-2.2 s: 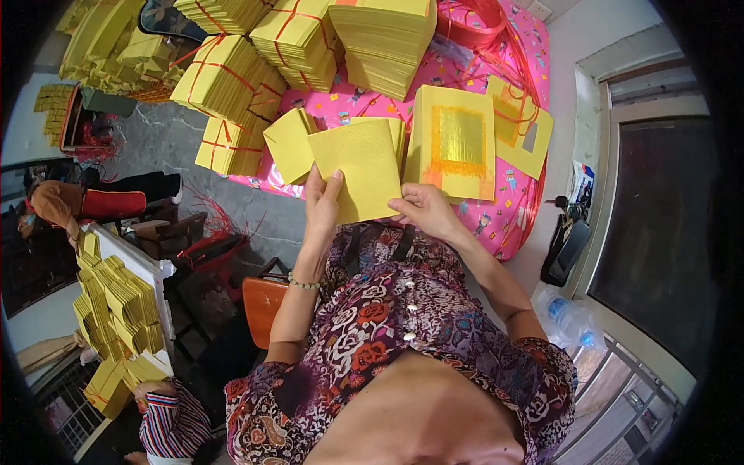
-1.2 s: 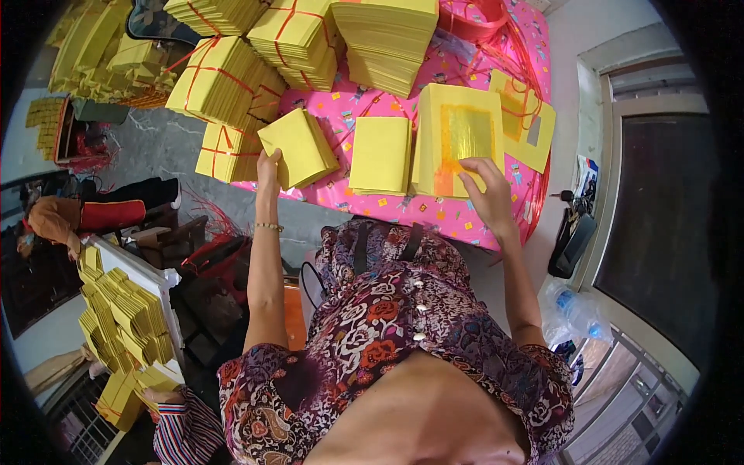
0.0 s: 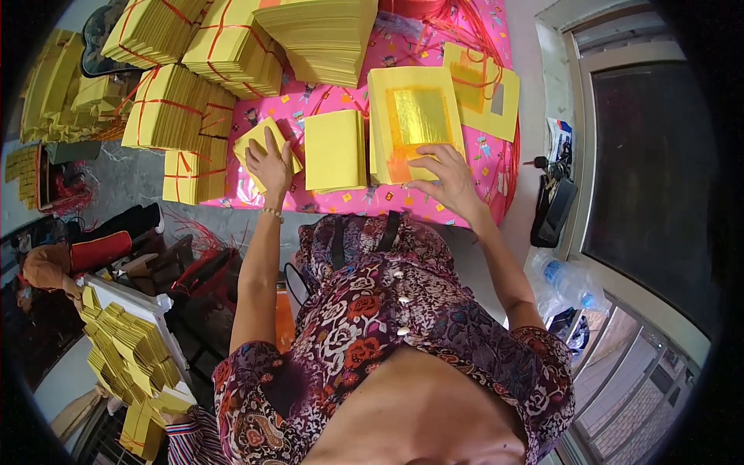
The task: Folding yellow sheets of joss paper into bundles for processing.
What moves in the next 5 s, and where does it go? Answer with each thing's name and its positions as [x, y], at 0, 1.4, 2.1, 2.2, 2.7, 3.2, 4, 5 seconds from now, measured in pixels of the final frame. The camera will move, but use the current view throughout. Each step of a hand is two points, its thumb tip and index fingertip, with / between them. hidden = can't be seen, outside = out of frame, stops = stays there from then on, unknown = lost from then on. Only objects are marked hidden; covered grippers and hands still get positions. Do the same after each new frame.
yellow joss paper with gold foil: [417, 120] [417, 120] [414, 119] [414, 118] [425, 96] [430, 135] [420, 157] [411, 152]
left hand: [288, 144]/[267, 129] [389, 183]/[385, 157] [391, 184]/[387, 159] [391, 177]/[387, 156] [395, 126]/[394, 112] [383, 140]/[381, 125] [377, 132]/[394, 123] [389, 131]/[390, 116]
right hand: [415, 186]/[417, 163] [411, 174]/[410, 169] [411, 172]/[411, 168] [410, 172]/[411, 168] [431, 145]/[432, 125] [440, 134]/[432, 119] [435, 139]/[430, 127] [418, 140]/[421, 120]

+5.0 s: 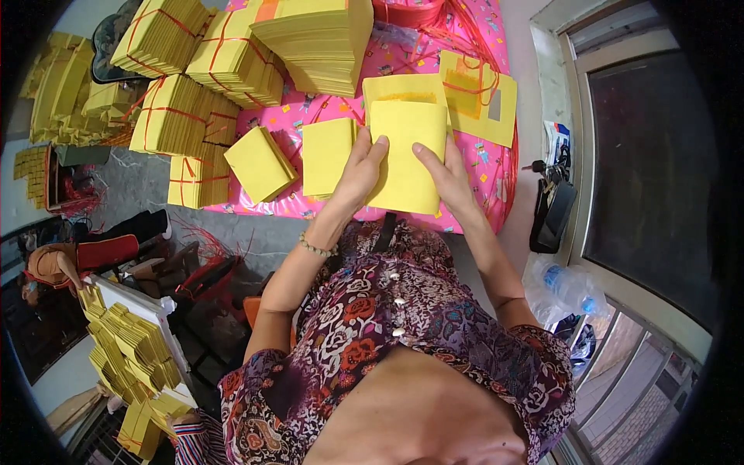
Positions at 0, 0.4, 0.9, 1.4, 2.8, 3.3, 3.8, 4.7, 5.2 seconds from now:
yellow joss paper with gold foil: [407, 157] [414, 161] [405, 167] [373, 180] [255, 178] [264, 164] [266, 160] [259, 163] [259, 163]
yellow joss paper with gold foil: [405, 94] [405, 94] [405, 94] [405, 94] [405, 94] [405, 94] [405, 94] [405, 94] [416, 130]
left hand: [387, 138]/[389, 124] [394, 152]/[393, 129] [382, 155]/[383, 137] [353, 166]/[355, 149] [239, 182]/[239, 173] [248, 165]/[249, 158] [249, 162]/[236, 163] [383, 170]/[381, 162] [386, 173]/[379, 161]
right hand: [416, 146]/[419, 127] [420, 163]/[423, 133] [426, 141]/[418, 131] [401, 166]/[393, 167] [386, 184]/[379, 179] [417, 177]/[417, 164] [413, 192]/[415, 172] [415, 176]/[415, 174] [414, 174]/[414, 171]

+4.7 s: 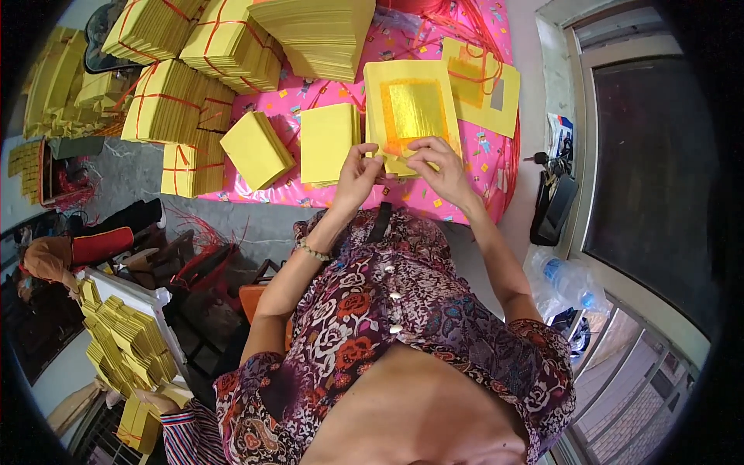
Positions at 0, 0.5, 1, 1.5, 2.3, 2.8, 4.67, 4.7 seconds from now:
yellow joss paper with gold foil: [413, 114] [415, 114] [416, 98] [426, 106] [416, 143] [414, 145] [390, 164] [387, 167]
left hand: [380, 157]/[378, 149] [383, 161]/[376, 148] [390, 125]/[390, 113] [404, 131]/[407, 118] [399, 131]/[396, 105] [394, 136]/[391, 110] [375, 151]/[371, 127] [374, 153]/[370, 129]
right hand: [413, 164]/[413, 162] [412, 162]/[412, 159] [435, 153]/[441, 144] [441, 120]/[429, 100] [417, 153]/[420, 125] [414, 152]/[421, 122] [411, 138]/[406, 122] [415, 131]/[408, 118]

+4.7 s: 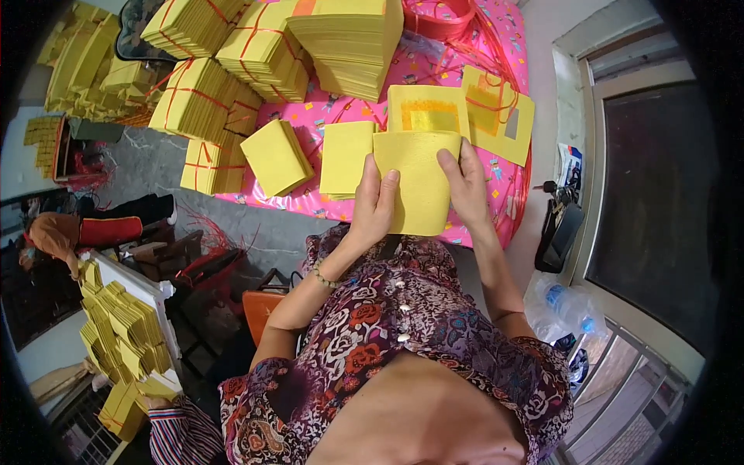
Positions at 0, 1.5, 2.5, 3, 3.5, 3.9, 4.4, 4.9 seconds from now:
yellow joss paper with gold foil: [415, 181] [301, 220] [284, 169] [295, 169] hidden hidden hidden hidden
stack of folded yellow joss paper: [279, 159] [279, 159] [286, 167] [296, 167] [282, 173] [276, 164] [414, 147] [420, 141]
left hand: [394, 172]/[392, 149] [277, 214]/[271, 194] [268, 165]/[269, 157] [277, 167]/[268, 171] [265, 176]/[274, 172] [267, 184]/[269, 160] [408, 181]/[382, 123] [408, 178]/[395, 126]
right hand: [434, 154]/[429, 141] [319, 206]/[318, 209] [287, 167]/[309, 157] [292, 171]/[317, 162] [280, 179]/[310, 159] [296, 189]/[304, 144] [422, 182]/[449, 121] [422, 183]/[444, 127]

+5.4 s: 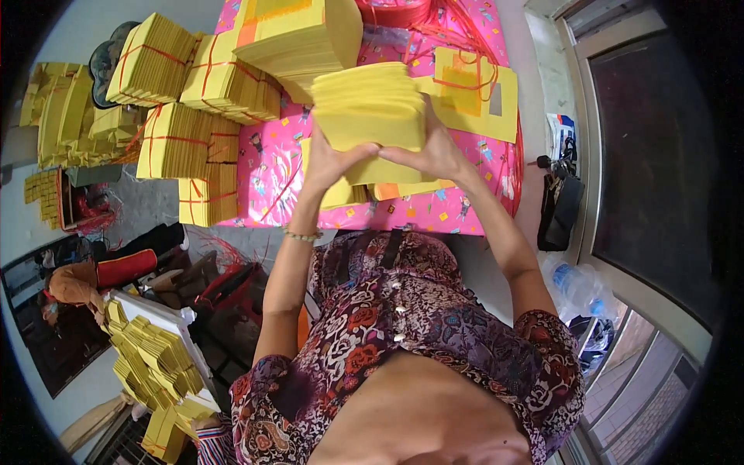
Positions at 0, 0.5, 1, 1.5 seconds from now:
stack of folded yellow joss paper: [369, 119] [313, 184] [319, 212] [310, 170]
left hand: [376, 150]/[343, 106] [261, 181]/[238, 160] [297, 228]/[299, 172] [284, 174]/[297, 168]
right hand: [382, 155]/[402, 97] [316, 187]/[319, 147] [309, 222]/[288, 206] [347, 137]/[355, 125]

